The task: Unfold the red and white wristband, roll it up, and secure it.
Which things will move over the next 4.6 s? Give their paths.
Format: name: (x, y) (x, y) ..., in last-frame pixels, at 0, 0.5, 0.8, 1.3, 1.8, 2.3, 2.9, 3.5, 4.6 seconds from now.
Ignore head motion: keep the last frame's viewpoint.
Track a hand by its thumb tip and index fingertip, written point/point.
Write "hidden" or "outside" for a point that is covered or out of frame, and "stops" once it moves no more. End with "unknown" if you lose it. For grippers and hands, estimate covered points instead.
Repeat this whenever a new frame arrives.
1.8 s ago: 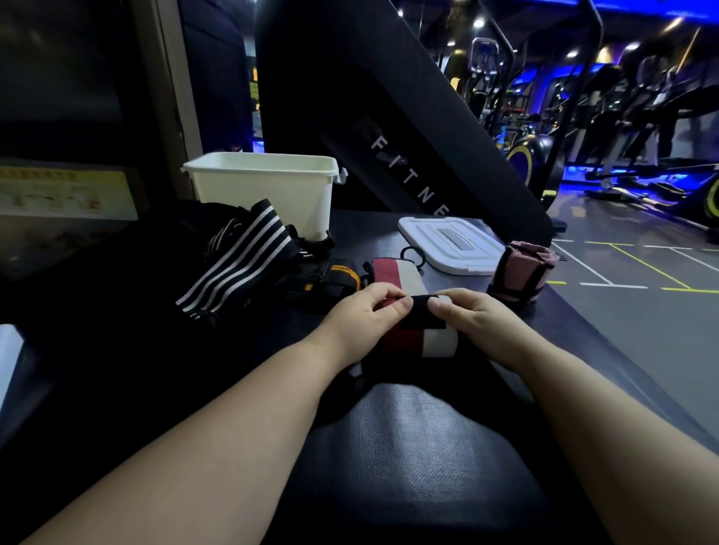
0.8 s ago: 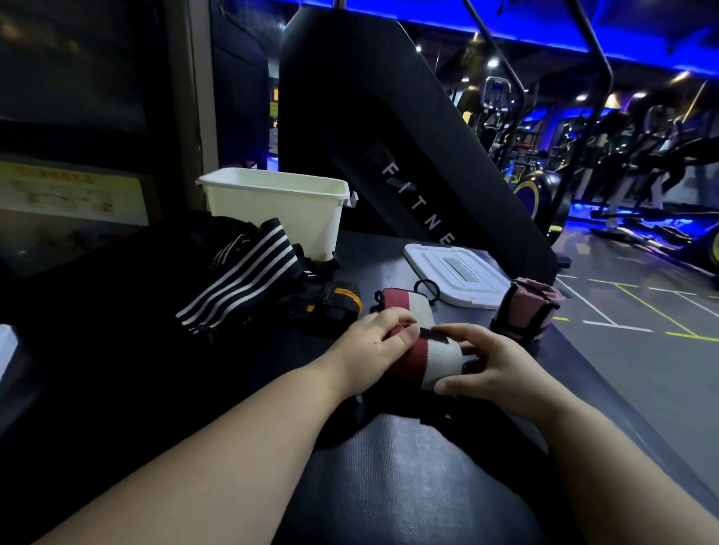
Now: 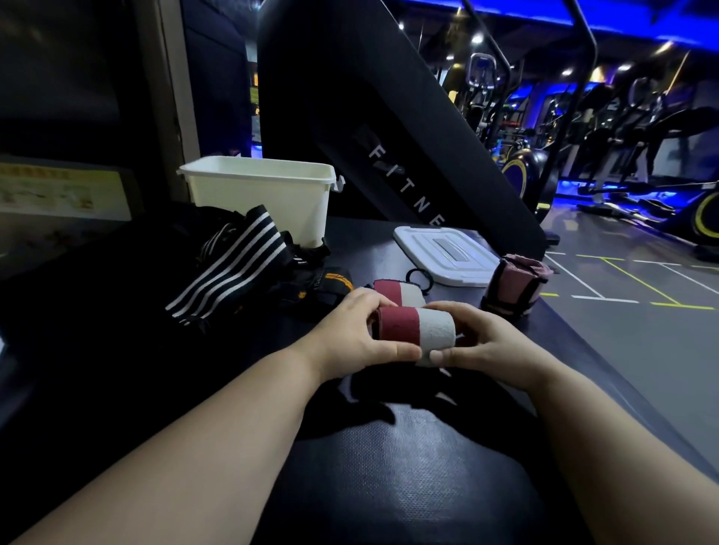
red and white wristband: (415, 330) (415, 332) (414, 331) (416, 333) (419, 326) (422, 330) (421, 322) (410, 309) (395, 332)
left hand: (418, 351)/(400, 310) (414, 319)/(408, 305) (407, 320)/(398, 292) (404, 309)/(404, 298) (409, 330)/(404, 286) (405, 311)/(409, 301) (402, 308)/(361, 320) (396, 319)/(381, 274) (402, 369)/(386, 277)
right hand: (429, 361)/(423, 311) (433, 346)/(424, 311) (426, 346)/(421, 306) (418, 376)/(417, 304) (420, 339)/(422, 305) (424, 332)/(424, 308) (426, 300)/(429, 303) (406, 338)/(434, 303) (423, 319)/(420, 318)

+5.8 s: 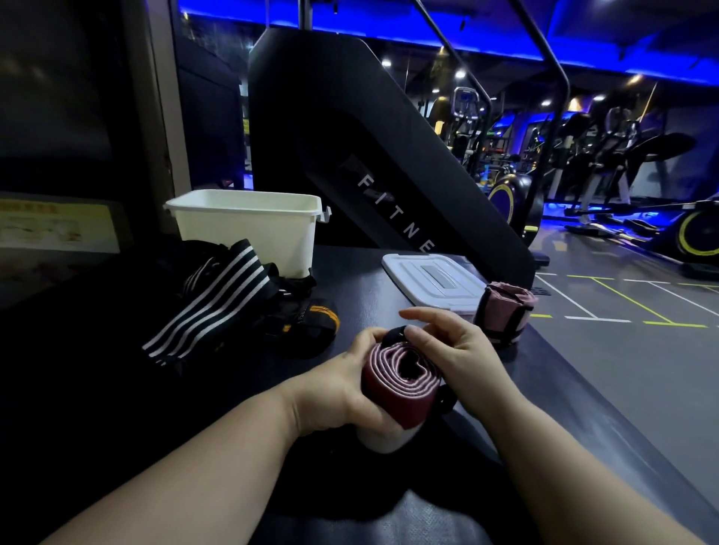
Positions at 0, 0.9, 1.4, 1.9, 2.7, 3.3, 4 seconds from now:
red and white wristband: (398, 393) (399, 394) (403, 394) (399, 394) (390, 380) (385, 372) (381, 364)
left hand: (400, 432)/(398, 338) (398, 437)/(403, 342) (399, 439)/(411, 337) (398, 438)/(411, 340) (398, 420)/(398, 335) (390, 403)/(374, 315) (407, 385)/(377, 309)
right hand: (401, 330)/(396, 315) (423, 330)/(424, 314) (422, 326)/(437, 347) (428, 340)/(441, 350) (438, 342)/(454, 370) (413, 371)/(419, 359) (407, 364)/(413, 363)

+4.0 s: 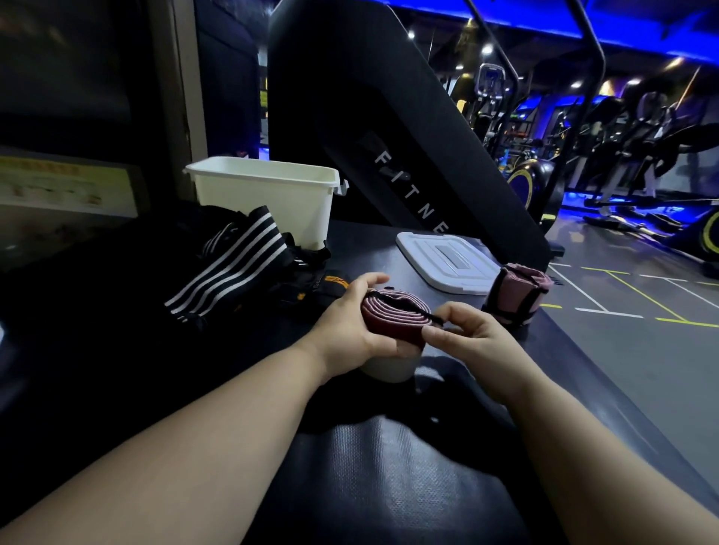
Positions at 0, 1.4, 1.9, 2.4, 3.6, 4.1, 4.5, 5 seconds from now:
red and white wristband: (394, 333) (395, 331) (384, 322) (404, 336) (398, 339) (400, 335) (411, 336) (410, 332)
left hand: (419, 354)/(393, 280) (408, 317)/(395, 292) (399, 309)/(379, 291) (416, 325)/(403, 303) (391, 333)/(391, 315) (390, 322)/(381, 310) (402, 323)/(386, 314) (386, 313)/(380, 298)
right hand: (422, 332)/(426, 334) (428, 361)/(416, 337) (423, 347)/(411, 338) (433, 321)/(420, 294) (418, 330)/(410, 310) (416, 331)/(420, 312) (418, 327)/(432, 312) (414, 335)/(427, 291)

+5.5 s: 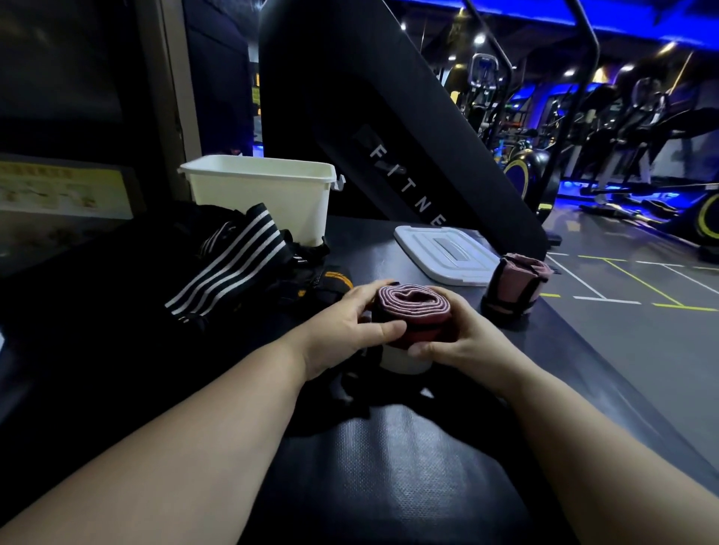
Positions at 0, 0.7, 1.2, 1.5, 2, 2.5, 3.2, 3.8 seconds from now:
red and white wristband: (410, 327) (408, 326) (411, 326) (409, 328) (414, 299) (417, 314) (419, 333) (420, 344)
left hand: (411, 328)/(399, 280) (410, 324)/(401, 288) (411, 326)/(403, 291) (399, 291)/(388, 296) (386, 280)/(392, 278) (408, 286)/(396, 304) (378, 286)/(389, 297) (369, 274)/(374, 270)
right hand: (405, 358)/(414, 294) (398, 360)/(417, 309) (399, 362)/(414, 306) (402, 350)/(413, 300) (427, 335)/(413, 284) (414, 334)/(436, 278) (426, 360)/(423, 280) (429, 378)/(419, 289)

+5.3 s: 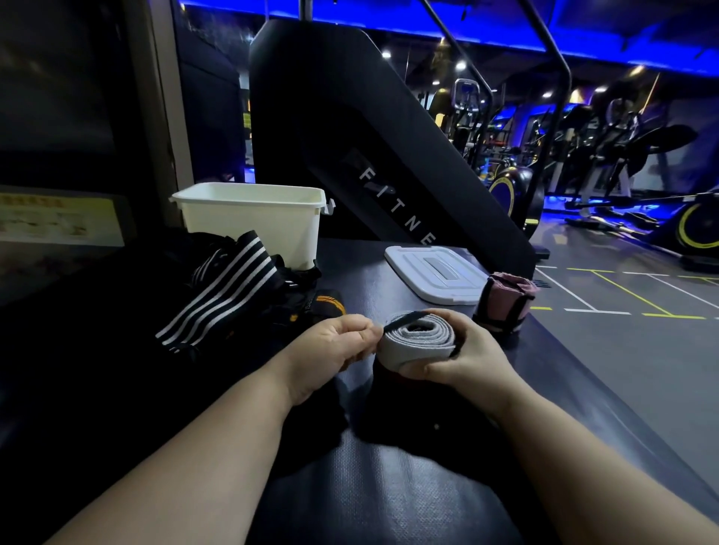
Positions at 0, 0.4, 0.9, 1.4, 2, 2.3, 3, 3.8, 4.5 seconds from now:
red and white wristband: (413, 357) (413, 361) (410, 353) (410, 346) stops
left hand: (387, 326)/(371, 359) (395, 339)/(386, 354) (383, 335)/(377, 343) (386, 338)/(383, 343) (391, 341)/(390, 335) (395, 342)/(391, 334) (391, 334)/(397, 345) (402, 341)/(391, 341) (396, 330)/(386, 332)
right hand: (402, 385)/(412, 325) (420, 375)/(420, 323) (407, 358)/(415, 320) (403, 355)/(418, 317) (403, 346)/(422, 319) (404, 345)/(421, 317) (404, 340)/(424, 319) (416, 381)/(417, 321) (403, 354)/(417, 312)

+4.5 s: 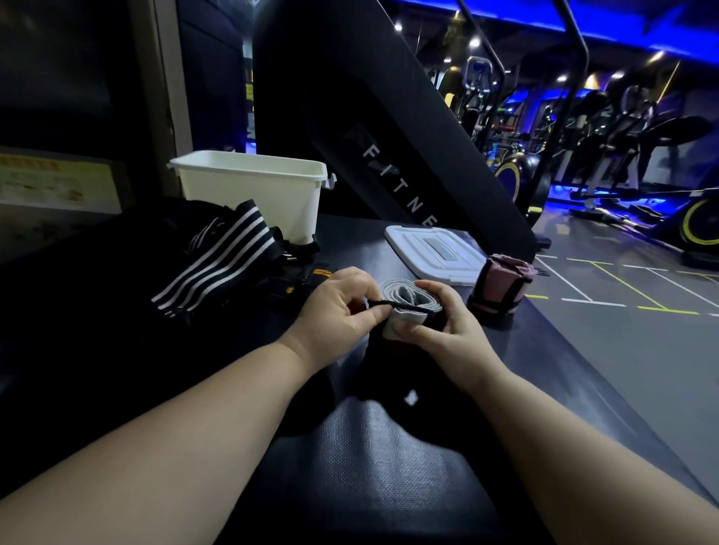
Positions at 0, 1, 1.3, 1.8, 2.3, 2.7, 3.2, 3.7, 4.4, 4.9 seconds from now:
left hand: (392, 304)/(382, 305) (396, 312)/(377, 307) (394, 308)/(371, 313) (390, 305)/(365, 310) (373, 304)/(371, 282) (381, 307)/(379, 284) (388, 312)/(386, 300) (382, 321)/(377, 308) (379, 322)/(368, 299) (393, 352)/(388, 285)
right hand: (397, 329)/(413, 288) (401, 318)/(410, 284) (402, 314)/(407, 284) (399, 307)/(406, 284) (396, 329)/(419, 291) (390, 337)/(409, 286) (395, 340)/(414, 285) (383, 336)/(409, 289) (400, 355)/(404, 299) (394, 361)/(394, 307)

